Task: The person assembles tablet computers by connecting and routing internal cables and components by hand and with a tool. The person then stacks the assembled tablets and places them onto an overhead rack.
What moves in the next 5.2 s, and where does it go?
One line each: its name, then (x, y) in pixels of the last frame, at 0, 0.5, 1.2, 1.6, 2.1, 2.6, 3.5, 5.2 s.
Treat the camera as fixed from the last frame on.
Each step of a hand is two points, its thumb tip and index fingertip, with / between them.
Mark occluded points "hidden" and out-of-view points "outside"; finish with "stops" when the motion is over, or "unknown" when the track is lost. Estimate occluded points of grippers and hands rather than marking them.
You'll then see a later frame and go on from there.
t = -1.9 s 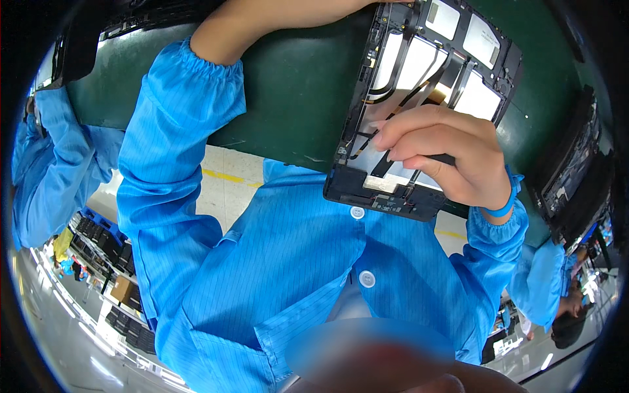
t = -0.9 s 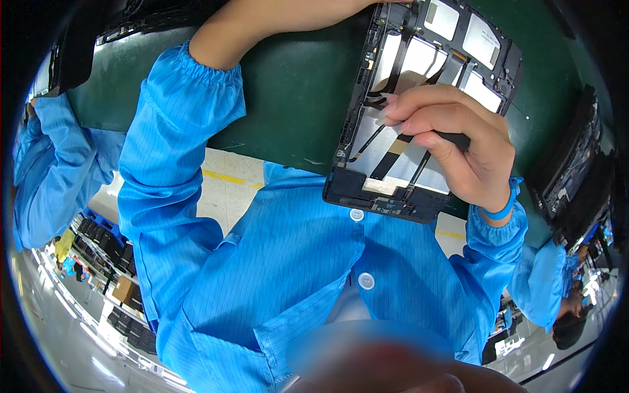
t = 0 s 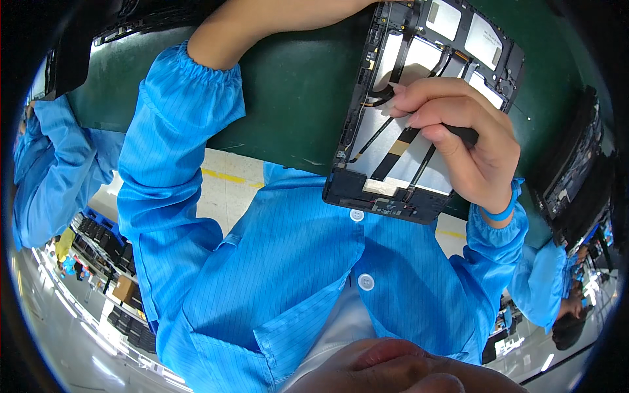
open tablet with ribbon cables: (425, 109) (426, 108) (427, 102) (427, 102) (427, 101) (430, 103) (432, 99) (425, 97)
black tweezers: (447, 130) (449, 126) (456, 96) (462, 83) (459, 91) (466, 78) (477, 71) (482, 68)
left hand: outside outside outside outside outside outside (427, 12)/outside (430, 10)/outside
right hand: (420, 131)/(412, 123) (425, 123)/(414, 115) (430, 96)/(422, 89) (441, 81)/(426, 72) (433, 91)/(422, 81) (449, 74)/(431, 63) (457, 68)/(437, 53) (465, 64)/(445, 44)

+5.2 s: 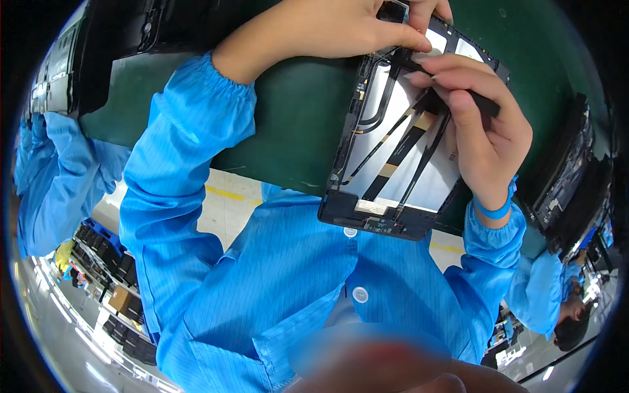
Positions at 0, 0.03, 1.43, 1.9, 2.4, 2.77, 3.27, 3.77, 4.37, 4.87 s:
open tablet with ribbon cables: (415, 124) (414, 125) (449, 150) (470, 155) (430, 131) (450, 42) hidden hidden hidden hidden
left hand: (420, 39)/(405, 24) (419, 40)/(408, 23) (353, 97)/(343, 52) (342, 97)/(338, 56) (204, 131)/(215, 105) (162, 144)/(152, 135) unknown
right hand: (451, 92)/(432, 74) (453, 93)/(434, 74) (503, 146)/(500, 131) (482, 152)/(485, 142) (379, 220)/(372, 202) (398, 135)/(396, 92) unknown

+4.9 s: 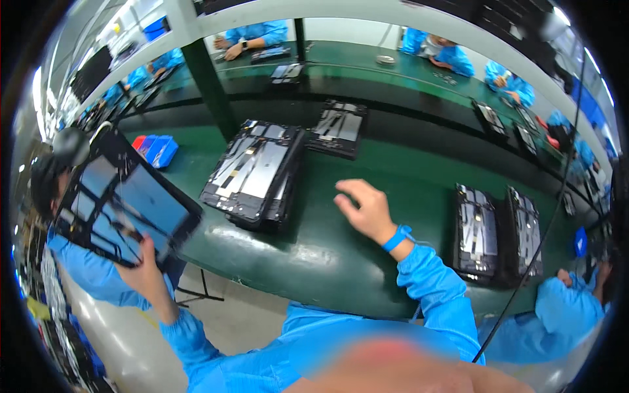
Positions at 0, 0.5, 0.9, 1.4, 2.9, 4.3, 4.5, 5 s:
open tablet with ribbon cables: (126, 196) (359, 241) (435, 226) (469, 224) (426, 228) outside outside outside
stack of open tablets: (476, 234) (476, 234) (476, 234) (476, 234) (428, 237) (208, 11) (220, 1) (223, 4)
left hand: (147, 237)/(127, 234) (334, 261)/(321, 241) (416, 228)/(414, 213) (467, 222)/(450, 203) (409, 252)/(393, 220) (143, 14)/outside (156, 1)/outside outside
right hand: (338, 201)/(340, 188) (369, 289)/(385, 256) (472, 260)/(473, 253) (482, 288)/(486, 281) (458, 251)/(452, 243) outside outside outside

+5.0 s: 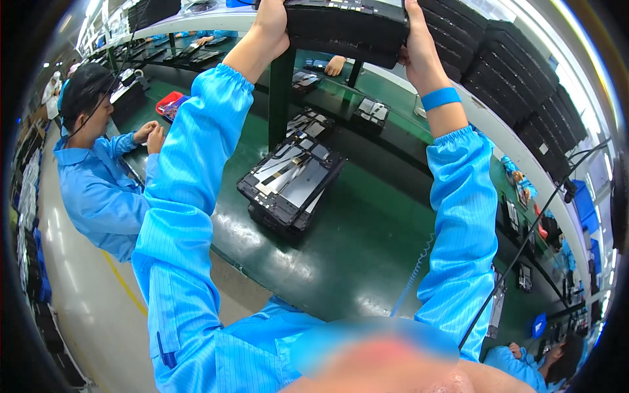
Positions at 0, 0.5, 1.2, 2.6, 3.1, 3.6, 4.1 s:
left hand: outside outside outside outside (345, 222)/(359, 175) (363, 297)/(372, 286) (446, 327)/(453, 306)
right hand: outside/(378, 14) outside/(381, 0) outside/(403, 8) outside/(383, 0) (403, 260)/(411, 243) (494, 339)/(492, 345) (492, 332)/(488, 332)

